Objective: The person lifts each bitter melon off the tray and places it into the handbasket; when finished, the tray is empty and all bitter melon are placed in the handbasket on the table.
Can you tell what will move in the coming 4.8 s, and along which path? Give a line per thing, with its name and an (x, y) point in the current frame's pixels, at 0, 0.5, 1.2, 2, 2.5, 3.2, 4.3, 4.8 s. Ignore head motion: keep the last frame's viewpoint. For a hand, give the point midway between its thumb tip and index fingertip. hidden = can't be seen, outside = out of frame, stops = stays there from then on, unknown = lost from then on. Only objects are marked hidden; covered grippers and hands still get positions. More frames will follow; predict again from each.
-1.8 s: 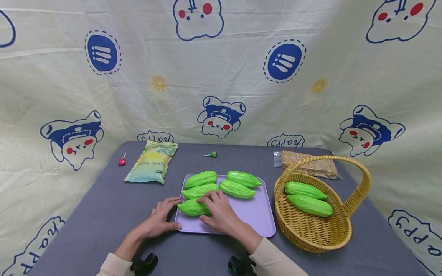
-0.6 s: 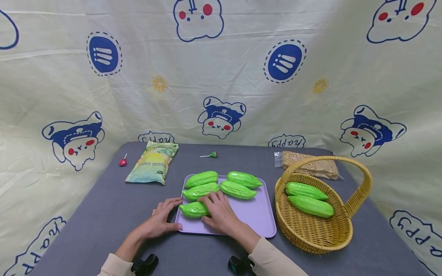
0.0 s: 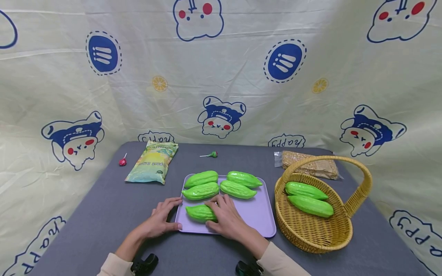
green bitter melon: (204, 213) (210, 214) (220, 209) (239, 203) (252, 202) (278, 203) (305, 204) (309, 205)
right hand: (214, 211) (219, 212) (229, 208) (249, 202) (262, 202) (288, 203) (314, 205) (316, 206)

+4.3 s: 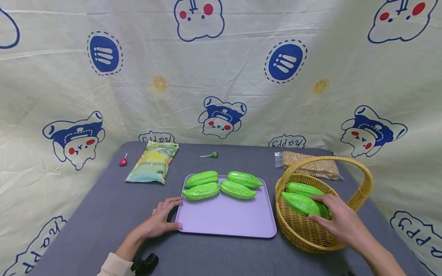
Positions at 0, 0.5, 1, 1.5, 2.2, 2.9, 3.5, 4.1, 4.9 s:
green bitter melon: (305, 205) (309, 206) (309, 208) (309, 212) (312, 218) stops
right hand: (314, 205) (317, 206) (317, 209) (318, 213) (321, 219) (321, 218) (320, 219) (319, 219) (311, 212)

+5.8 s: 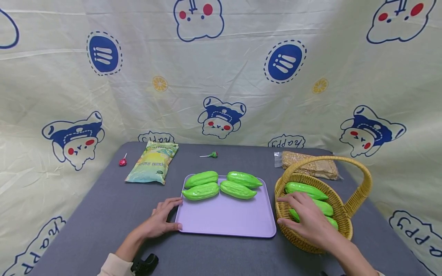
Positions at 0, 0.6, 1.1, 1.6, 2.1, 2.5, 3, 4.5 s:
right hand: (284, 208) (260, 208) (243, 206) (230, 201) (219, 197) (214, 193) (211, 189) (209, 190)

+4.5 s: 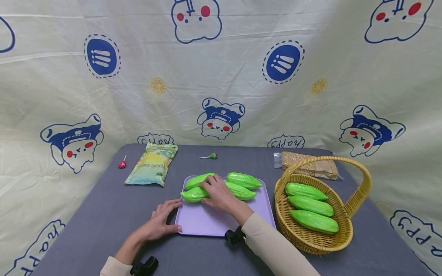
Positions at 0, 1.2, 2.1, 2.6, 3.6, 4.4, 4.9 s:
green bitter melon: (200, 193) (215, 193) (235, 198) (258, 203) (297, 216) (309, 224) (309, 227)
right hand: (209, 191) (224, 191) (243, 196) (266, 202) (303, 215) (313, 224) (314, 226)

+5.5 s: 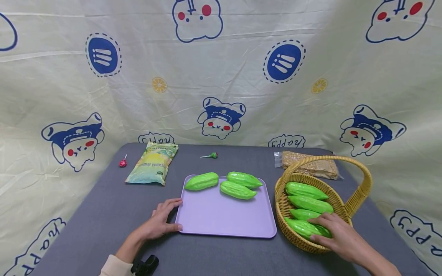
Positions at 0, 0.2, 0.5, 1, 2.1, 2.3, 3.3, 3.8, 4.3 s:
right hand: (313, 228) (313, 228) (313, 229) (312, 230) (310, 223) (307, 221) (275, 208) (259, 202) (250, 194)

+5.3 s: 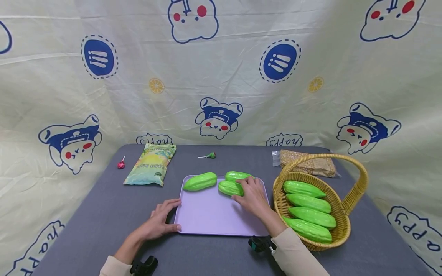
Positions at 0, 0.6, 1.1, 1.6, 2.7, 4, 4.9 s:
green bitter melon: (235, 189) (236, 190) (235, 191) (234, 192) (250, 202) (301, 211) (297, 198)
right hand: (242, 188) (242, 188) (244, 189) (242, 191) (259, 203) (310, 212) (304, 197)

